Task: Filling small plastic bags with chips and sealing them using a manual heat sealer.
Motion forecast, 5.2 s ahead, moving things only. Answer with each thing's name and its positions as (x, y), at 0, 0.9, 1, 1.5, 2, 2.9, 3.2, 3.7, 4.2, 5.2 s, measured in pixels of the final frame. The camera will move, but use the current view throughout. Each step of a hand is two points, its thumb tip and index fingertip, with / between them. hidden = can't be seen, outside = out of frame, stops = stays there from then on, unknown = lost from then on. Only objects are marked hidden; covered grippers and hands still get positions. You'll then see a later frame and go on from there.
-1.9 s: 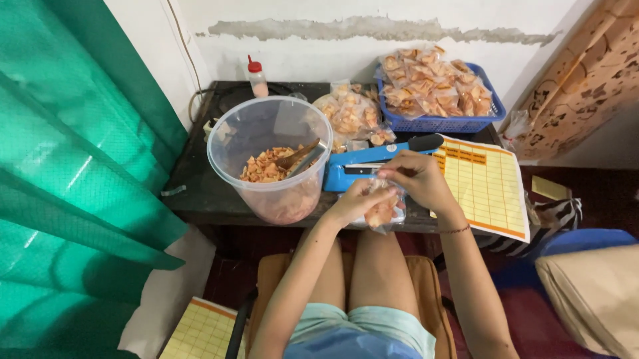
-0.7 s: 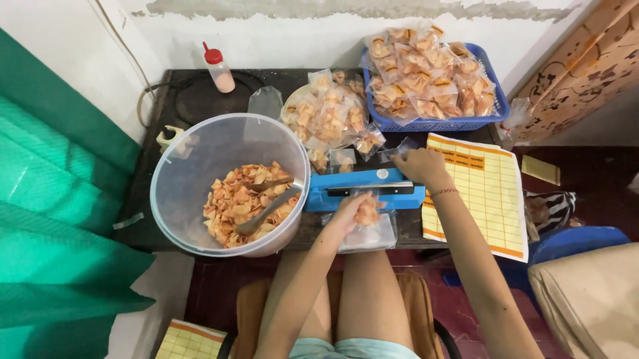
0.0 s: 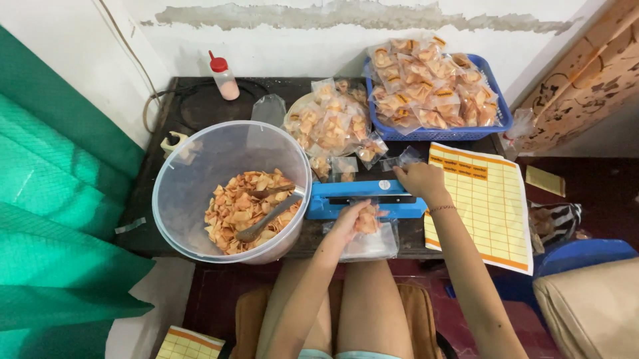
left hand: (379, 197)/(381, 206) (377, 200)/(379, 208) (379, 199)/(381, 208) (376, 200)/(378, 208) (379, 199)/(382, 208) (371, 200)/(366, 222) (369, 186)/(356, 210) (375, 174)/(358, 188) stops
right hand: (395, 169)/(401, 176) (395, 168)/(403, 173) (394, 167)/(402, 172) (395, 168)/(401, 175) (395, 169)/(401, 178) (396, 169)/(408, 190) (394, 172)/(409, 190) (392, 176)/(407, 191) (393, 176)/(401, 186) (395, 173)/(399, 182)

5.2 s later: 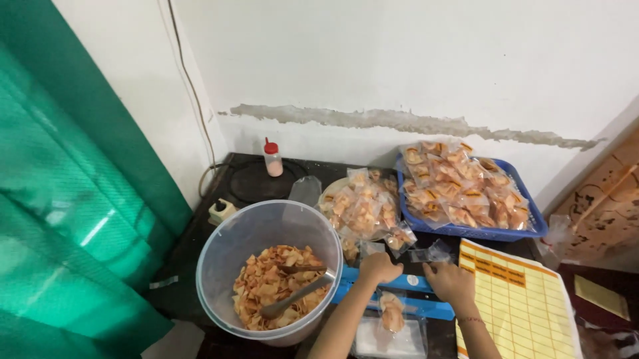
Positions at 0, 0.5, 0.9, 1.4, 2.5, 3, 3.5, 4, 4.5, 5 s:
small clear bag of chips: (391, 314) (391, 314) (391, 314) (386, 314) (399, 319) (416, 329) (389, 354) outside outside outside
left hand: (404, 265)/(385, 274) (402, 267)/(386, 275) (402, 266)/(388, 277) (400, 267)/(384, 273) (394, 245)/(387, 260) (389, 306)/(389, 285) (375, 341)/(383, 328) outside/(385, 341) (373, 347)/(376, 343) (380, 344)/(382, 339)
right hand: (424, 265)/(428, 275) (424, 266)/(427, 275) (437, 298)/(434, 287) (393, 306)/(395, 311) (404, 306)/(402, 316) (426, 328)/(427, 332) (410, 349)/(408, 330) (418, 350)/(413, 347) (428, 346)/(421, 346) (414, 341)/(402, 341)

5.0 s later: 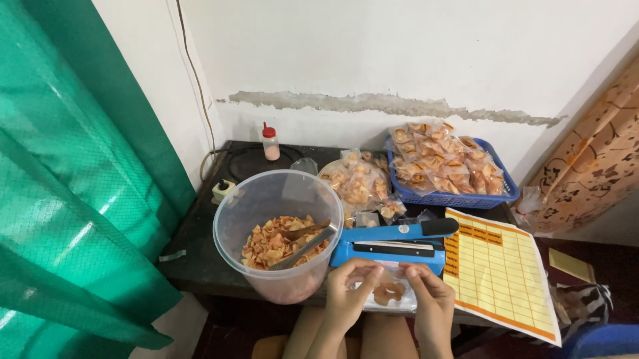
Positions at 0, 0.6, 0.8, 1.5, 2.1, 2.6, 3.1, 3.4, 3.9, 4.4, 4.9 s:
small clear bag of chips: (388, 286) (379, 285) (374, 293) (369, 313) (362, 314) (361, 311) (365, 308) (367, 300) (376, 290) (378, 286) (383, 268)
left hand: (381, 268)/(382, 267) (365, 262)/(365, 266) (363, 264)/(361, 267) (380, 294)/(373, 275) (364, 279)/(376, 282) (356, 275)/(371, 276) (362, 278)/(374, 277) (363, 278)/(372, 278) (363, 274)/(373, 277) (366, 263)/(376, 258) (383, 266)/(383, 252)
right hand: (409, 269)/(398, 270) (413, 272)/(401, 250) (387, 283)/(384, 260) (395, 276)/(380, 277) (399, 280)/(381, 284) (409, 278)/(384, 287) (384, 282)/(378, 282) (385, 284)/(383, 285) (403, 278)/(400, 283) (394, 276)/(388, 269) (403, 260)/(400, 254)

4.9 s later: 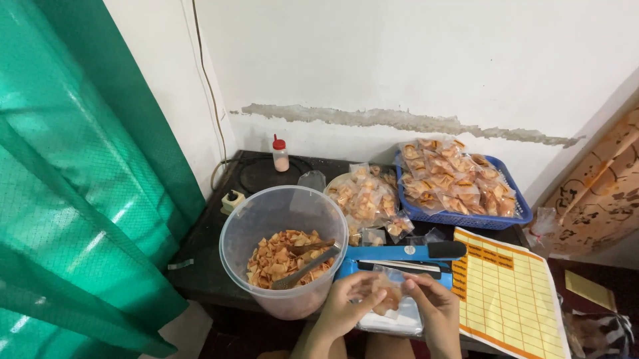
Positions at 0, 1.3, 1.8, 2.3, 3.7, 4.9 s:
small clear bag of chips: (385, 292) (383, 286) (373, 288) (374, 302) (367, 204) (367, 204)
left hand: (385, 291)/(386, 276) (380, 291)/(375, 281) (376, 292)/(371, 273) (360, 283)/(371, 277) (374, 210)/(375, 206) (351, 323)/(352, 300)
right hand: (406, 285)/(404, 277) (391, 291)/(390, 282) (381, 290)/(372, 284) (380, 297)/(391, 266) (392, 190)/(400, 183) (432, 290)/(416, 279)

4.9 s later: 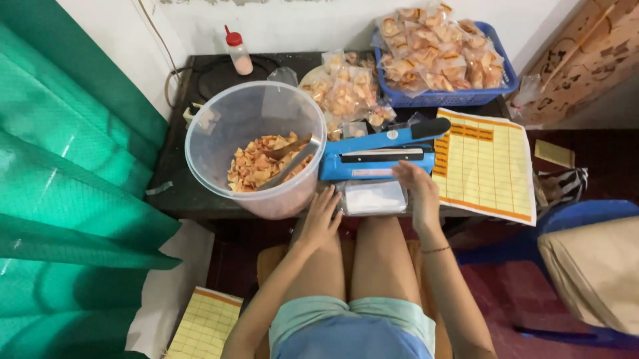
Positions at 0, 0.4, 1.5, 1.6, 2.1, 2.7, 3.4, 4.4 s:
left hand: (342, 213)/(341, 192) (345, 203)/(345, 197) (345, 194)/(346, 193) (347, 196)/(349, 195) (355, 195)/(349, 194) (352, 192)/(349, 190) (354, 192)/(352, 191) (347, 191)/(348, 192)
right hand: (418, 168)/(401, 161) (396, 204)/(394, 198) (387, 209)/(391, 200) stops

